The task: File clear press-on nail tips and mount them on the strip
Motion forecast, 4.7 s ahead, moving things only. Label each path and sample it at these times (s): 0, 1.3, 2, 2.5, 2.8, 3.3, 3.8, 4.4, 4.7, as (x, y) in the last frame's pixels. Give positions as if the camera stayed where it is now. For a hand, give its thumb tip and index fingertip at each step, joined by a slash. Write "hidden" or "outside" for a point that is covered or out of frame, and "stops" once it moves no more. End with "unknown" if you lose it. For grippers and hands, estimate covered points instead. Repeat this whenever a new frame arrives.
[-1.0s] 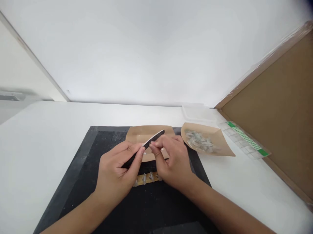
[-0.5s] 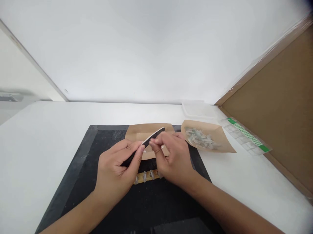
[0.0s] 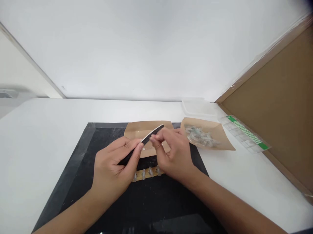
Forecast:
clear press-on nail tip: (151, 137) (147, 140) (147, 140) (152, 137) (157, 136) (160, 134) (156, 141) (155, 138) (157, 135)
left hand: (141, 146)/(147, 142) (140, 145)/(147, 142) (140, 145)/(147, 143) (139, 144)/(143, 139) (138, 143)/(142, 138) (138, 143)/(143, 136) (139, 144)/(146, 134) (143, 147)/(150, 136) (143, 148)/(151, 143)
right hand: (155, 136)/(158, 145) (151, 139)/(155, 147) (152, 137)/(155, 145) (154, 139)/(156, 146) (156, 137)/(161, 141) (161, 134)/(164, 139) (156, 141)/(159, 140) (156, 139)/(156, 138) (159, 135)/(160, 138)

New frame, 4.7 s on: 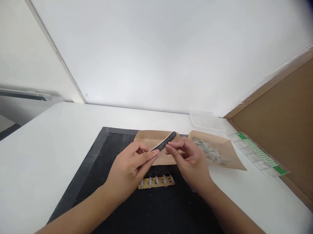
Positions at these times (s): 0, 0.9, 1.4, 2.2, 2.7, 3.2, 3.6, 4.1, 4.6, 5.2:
clear press-on nail tip: (166, 145) (161, 152) (160, 157) (162, 152) (159, 154) (161, 153) stops
right hand: (168, 146)/(168, 148) (163, 155)/(166, 156) (161, 162)/(164, 163) (164, 151)/(164, 151) (163, 155)/(164, 156) (163, 153)/(167, 154) (166, 153)/(167, 157) (168, 152)/(168, 158) (166, 153)/(163, 155) (166, 153)/(167, 158)

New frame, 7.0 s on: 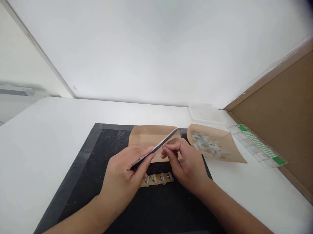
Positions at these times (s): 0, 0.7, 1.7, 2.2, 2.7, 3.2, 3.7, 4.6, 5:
black curved nail file: (154, 150) (153, 151) (151, 150) (148, 142) (143, 138) (153, 146) (156, 147) (159, 149) (160, 149)
clear press-on nail tip: (163, 146) (161, 146) (155, 146) (164, 143) (163, 145) (158, 152) (159, 151) (159, 155) (159, 155)
left hand: (152, 156)/(157, 150) (150, 156)/(158, 152) (148, 154)/(154, 151) (144, 148)/(149, 143) (141, 144)/(145, 136) (150, 155)/(161, 151) (153, 158)/(165, 151) (157, 156)/(159, 154) (159, 158)/(161, 157)
right hand: (167, 149)/(167, 153) (166, 147)/(167, 155) (161, 146)/(162, 154) (169, 143)/(169, 149) (167, 146)/(171, 152) (161, 154)/(165, 158) (161, 153)/(167, 157) (159, 156)/(165, 163) (155, 159)/(160, 148)

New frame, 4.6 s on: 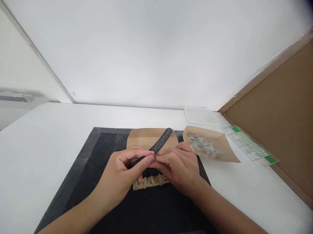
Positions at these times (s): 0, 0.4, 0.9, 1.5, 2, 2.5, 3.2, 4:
black curved nail file: (154, 150) (155, 149) (155, 150) (150, 146) (144, 143) stops
clear press-on nail tip: (156, 157) (155, 156) (157, 158) (166, 151) (188, 155) (185, 153) stops
left hand: (153, 157)/(155, 155) (154, 158)/(157, 157) (153, 158)/(156, 157) (147, 153)/(150, 150) (142, 149)/(138, 145) (142, 150)/(139, 148) (141, 150)/(136, 147) (141, 150)/(138, 150)
right hand: (155, 157)/(160, 163) (150, 160)/(155, 149) (154, 157)/(156, 154) (166, 155)/(172, 145) (187, 163)/(192, 153) (187, 149)/(190, 151) (197, 145)/(196, 140) (193, 140)/(192, 142)

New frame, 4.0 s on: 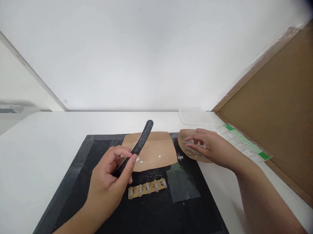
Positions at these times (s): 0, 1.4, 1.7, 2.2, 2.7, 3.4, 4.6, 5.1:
black curved nail file: (136, 150) (142, 151) (145, 154) (145, 159) (145, 159) (148, 160) (145, 159) (143, 157)
clear press-on nail tip: (186, 142) (160, 155) (155, 167) (152, 173) (151, 170) (151, 166) (158, 148) (154, 149)
left hand: (134, 156)/(130, 157) (137, 160)/(141, 159) (140, 163)/(152, 159) (143, 169)/(151, 165) (141, 170)/(150, 166) (141, 169)/(151, 166) (143, 163)/(151, 157) (142, 161)/(150, 155)
right hand: (188, 142)/(187, 143) (162, 156)/(160, 153) (157, 167)/(169, 162) (153, 179)/(162, 169) (153, 173)/(157, 168) (154, 166)/(156, 170) (161, 150)/(160, 155) (159, 149)/(160, 156)

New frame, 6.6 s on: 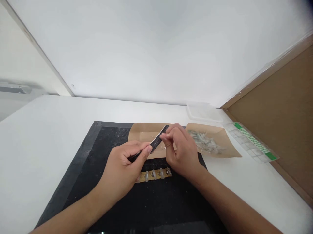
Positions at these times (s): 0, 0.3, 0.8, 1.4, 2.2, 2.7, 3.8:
clear press-on nail tip: (161, 135) (158, 138) (154, 144) (161, 134) (156, 137) (155, 141) (158, 132)

